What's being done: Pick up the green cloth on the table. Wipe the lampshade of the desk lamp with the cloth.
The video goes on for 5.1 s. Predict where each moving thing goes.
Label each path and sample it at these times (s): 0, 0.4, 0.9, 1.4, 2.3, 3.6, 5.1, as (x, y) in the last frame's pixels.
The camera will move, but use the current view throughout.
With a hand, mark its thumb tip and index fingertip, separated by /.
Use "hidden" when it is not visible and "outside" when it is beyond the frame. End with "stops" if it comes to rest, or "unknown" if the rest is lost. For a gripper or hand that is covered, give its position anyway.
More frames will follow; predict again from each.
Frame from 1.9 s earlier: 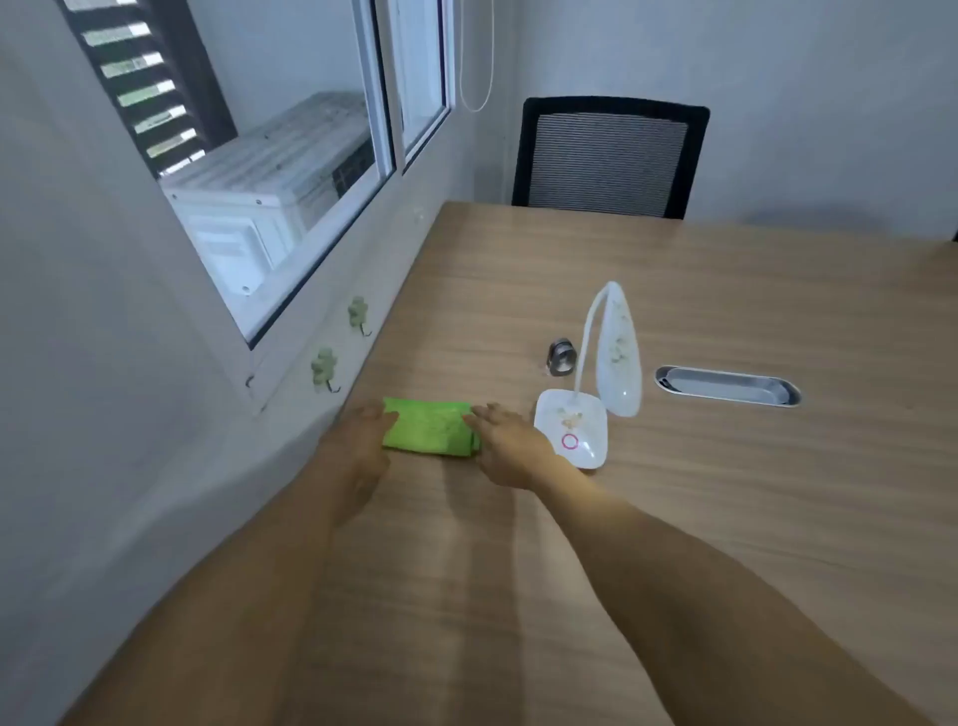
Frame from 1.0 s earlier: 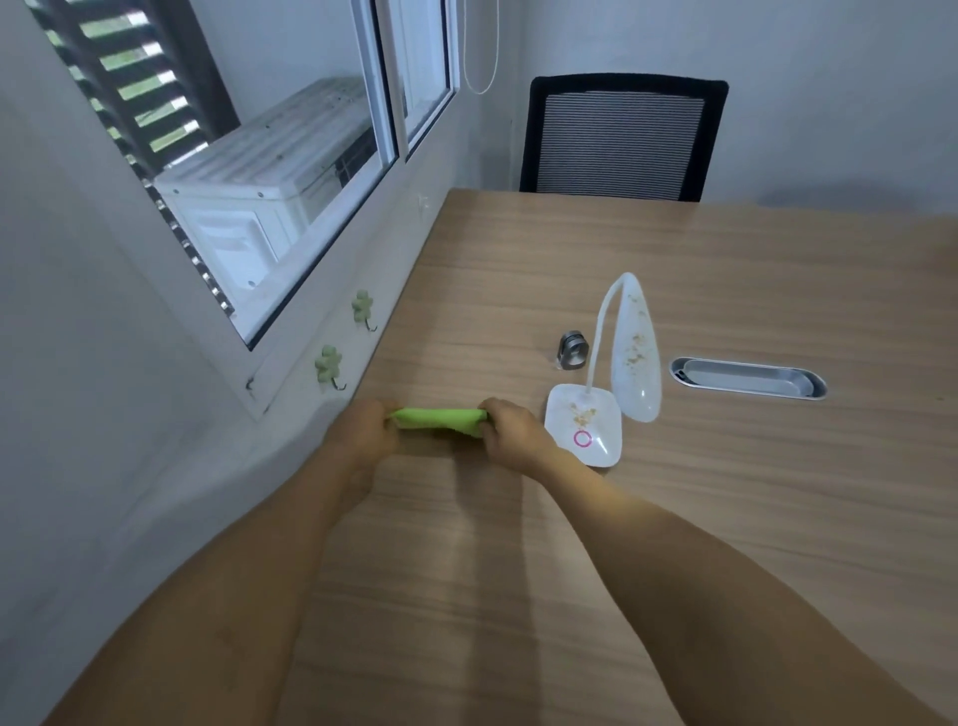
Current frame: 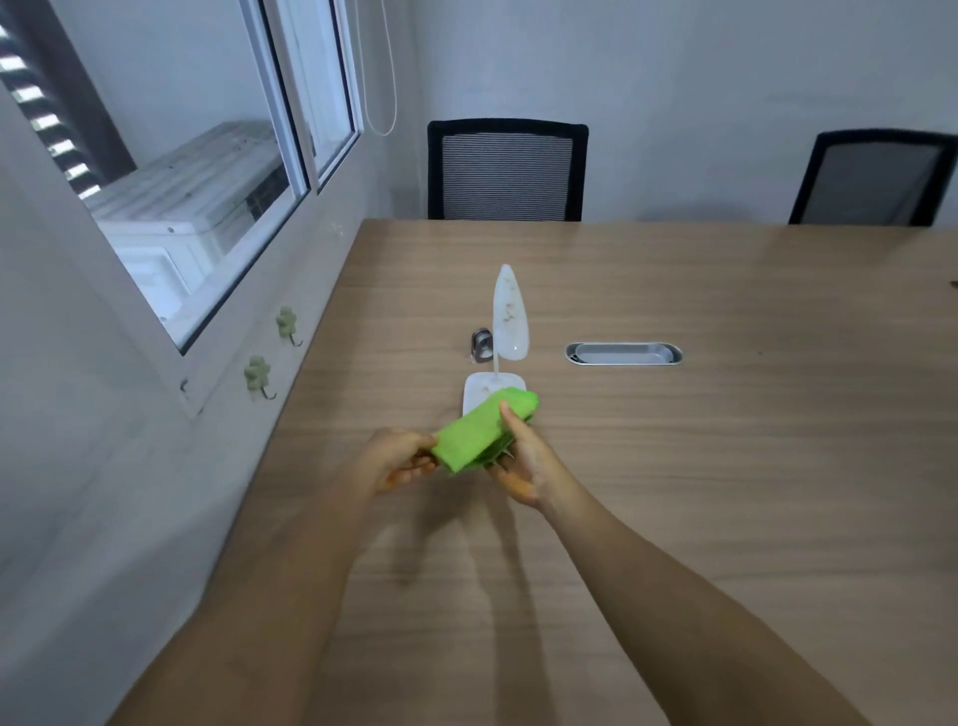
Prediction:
green cloth: (484, 430) (553, 421) (602, 351) (528, 262) (505, 303) (531, 293) (561, 340)
left hand: (438, 441)/(440, 441) (448, 340)/(441, 353) (515, 252)/(518, 272) (502, 273)/(509, 277) (515, 259)/(522, 277) (519, 264)/(512, 273) (512, 262)/(507, 274)
right hand: (495, 409)/(490, 404) (556, 425)/(558, 395) (621, 360)/(607, 312) (574, 274)/(539, 247) (564, 319)/(521, 307) (588, 308)/(543, 286) (620, 370)/(576, 324)

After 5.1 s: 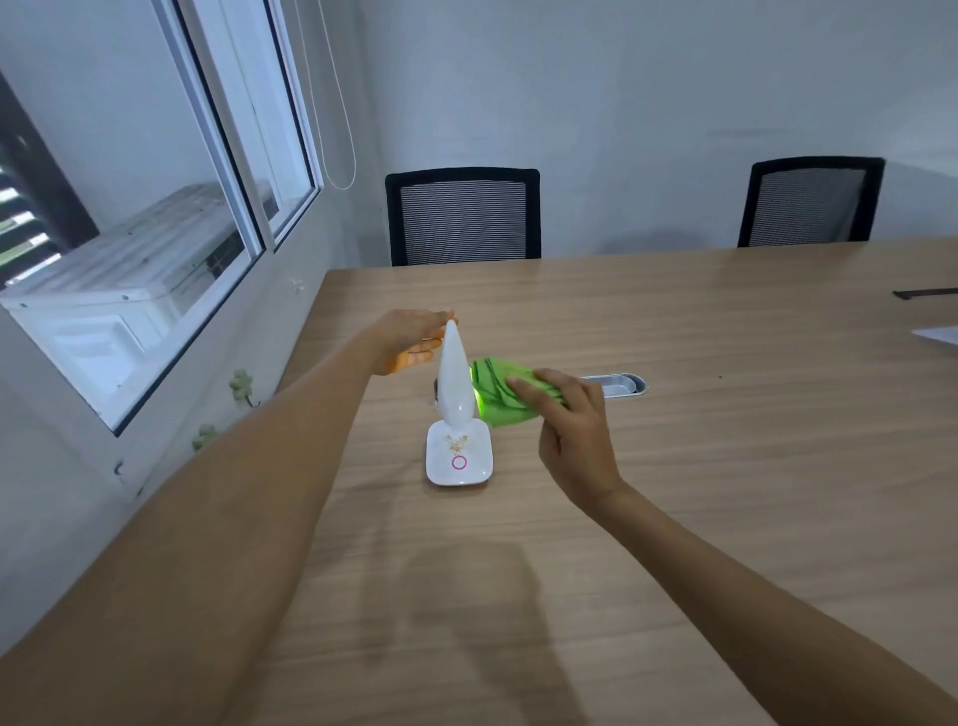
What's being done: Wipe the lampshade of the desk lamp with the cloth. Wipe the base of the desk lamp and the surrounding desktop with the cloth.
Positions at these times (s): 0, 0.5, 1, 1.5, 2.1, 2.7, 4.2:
green cloth: (506, 391) (509, 390) (520, 450) (469, 435) (451, 440) (438, 458) (440, 496)
left hand: (456, 314)/(455, 324) (459, 319)/(459, 328) (384, 454)/(369, 428) (366, 528)/(354, 497) stops
right hand: (566, 417)/(519, 374) (563, 418)/(528, 377) (534, 442)/(530, 443) (499, 456)/(486, 446) (483, 461)/(471, 450) (467, 471)/(455, 468) (477, 518)/(467, 521)

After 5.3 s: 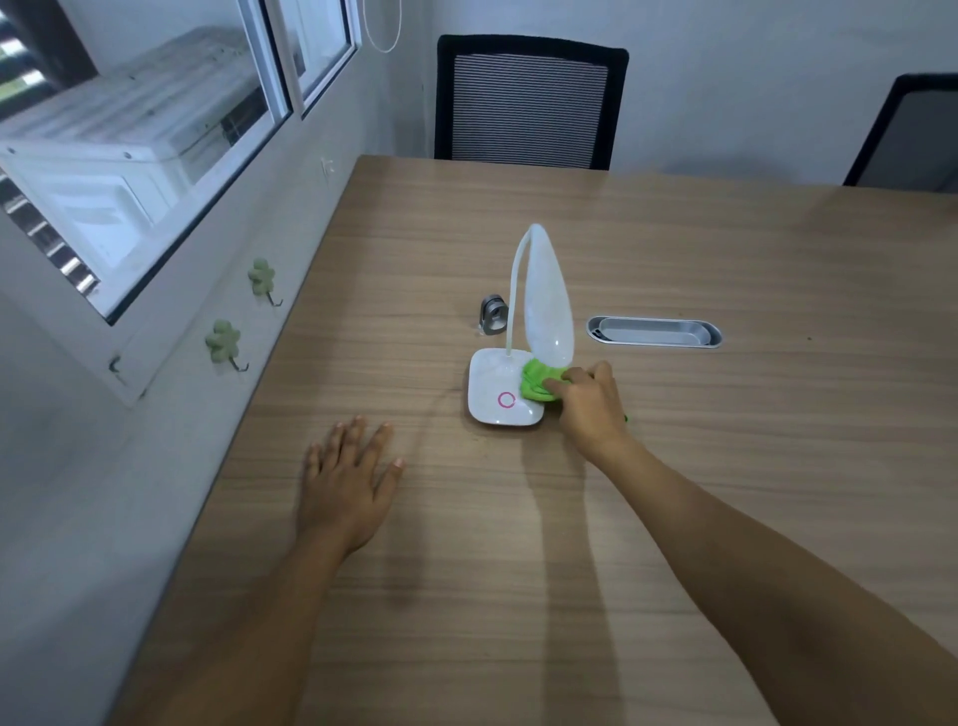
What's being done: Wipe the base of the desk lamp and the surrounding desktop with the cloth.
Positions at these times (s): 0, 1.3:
green cloth: (540, 380) (456, 343)
right hand: (563, 397)/(547, 378) (475, 350)/(471, 344)

